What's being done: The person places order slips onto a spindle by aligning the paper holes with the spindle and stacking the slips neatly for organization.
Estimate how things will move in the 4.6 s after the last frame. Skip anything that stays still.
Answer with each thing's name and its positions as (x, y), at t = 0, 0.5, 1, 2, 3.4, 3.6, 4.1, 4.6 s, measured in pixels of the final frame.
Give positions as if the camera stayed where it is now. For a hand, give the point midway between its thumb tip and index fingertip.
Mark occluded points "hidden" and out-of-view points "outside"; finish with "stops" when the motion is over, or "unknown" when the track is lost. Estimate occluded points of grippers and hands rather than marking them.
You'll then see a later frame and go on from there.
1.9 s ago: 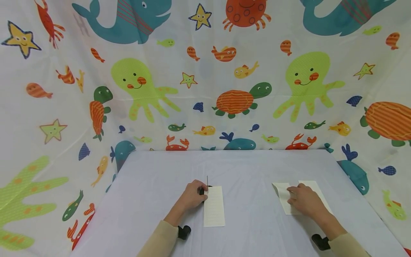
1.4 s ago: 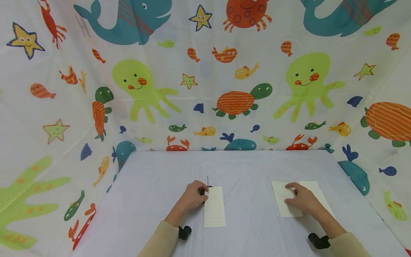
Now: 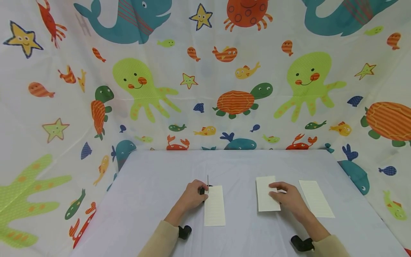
cream lined order slip: (268, 193) (261, 193) (253, 193) (237, 186) (219, 188) stops
left hand: (203, 194) (204, 195) (204, 195) (203, 184) (206, 169) (205, 170) stops
right hand: (266, 190) (260, 191) (252, 191) (237, 184) (219, 186) (218, 187) stops

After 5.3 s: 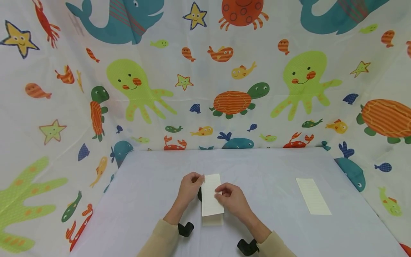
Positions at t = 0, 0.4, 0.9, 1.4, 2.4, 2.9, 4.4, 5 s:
cream lined order slip: (212, 194) (212, 199) (211, 203) stops
left hand: (200, 179) (200, 182) (200, 186) (200, 187) (202, 194) stops
right hand: (212, 195) (212, 202) (214, 208) (215, 210) (215, 212) (220, 213) (260, 200) (274, 193)

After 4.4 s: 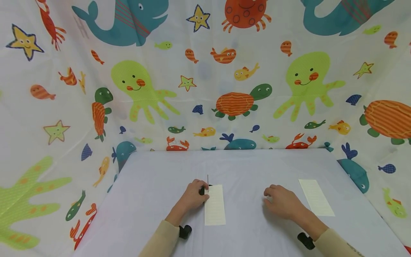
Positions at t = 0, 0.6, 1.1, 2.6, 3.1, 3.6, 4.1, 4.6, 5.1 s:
cream lined order slip: (316, 197) (316, 197) (316, 197) (314, 197) (312, 197) (312, 196) (312, 195) (307, 193) (297, 190)
right hand: (263, 201) (277, 194) (290, 192) (314, 197) (314, 197) (313, 197) (314, 193) (310, 191) (300, 187)

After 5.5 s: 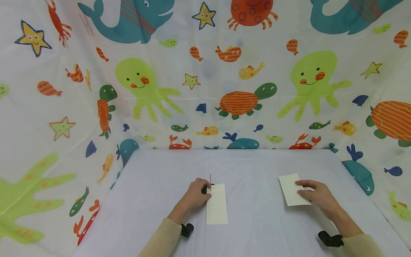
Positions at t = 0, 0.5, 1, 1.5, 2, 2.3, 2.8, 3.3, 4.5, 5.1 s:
cream lined order slip: (294, 190) (282, 187) (270, 188) (262, 186) (254, 186) (249, 184) (239, 184) (230, 183) (218, 186) (218, 187)
left hand: (207, 193) (207, 193) (207, 193) (207, 193) (207, 195) (207, 195) (204, 191) (204, 182) (205, 167) (205, 169)
right hand: (295, 187) (283, 185) (270, 186) (263, 184) (256, 184) (250, 182) (240, 182) (230, 182) (219, 184) (219, 185)

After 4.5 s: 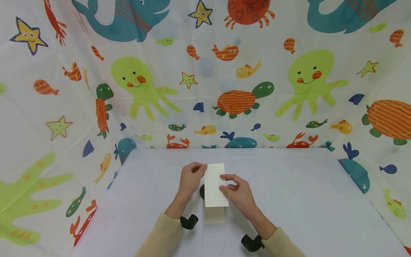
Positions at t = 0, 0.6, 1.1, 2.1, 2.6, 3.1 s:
cream lined order slip: (216, 185) (215, 186) (215, 186) (215, 192) (214, 198) (214, 200)
left hand: (203, 166) (203, 168) (203, 168) (202, 175) (203, 180) (202, 184)
right hand: (216, 183) (216, 184) (216, 185) (214, 191) (215, 198) (215, 202)

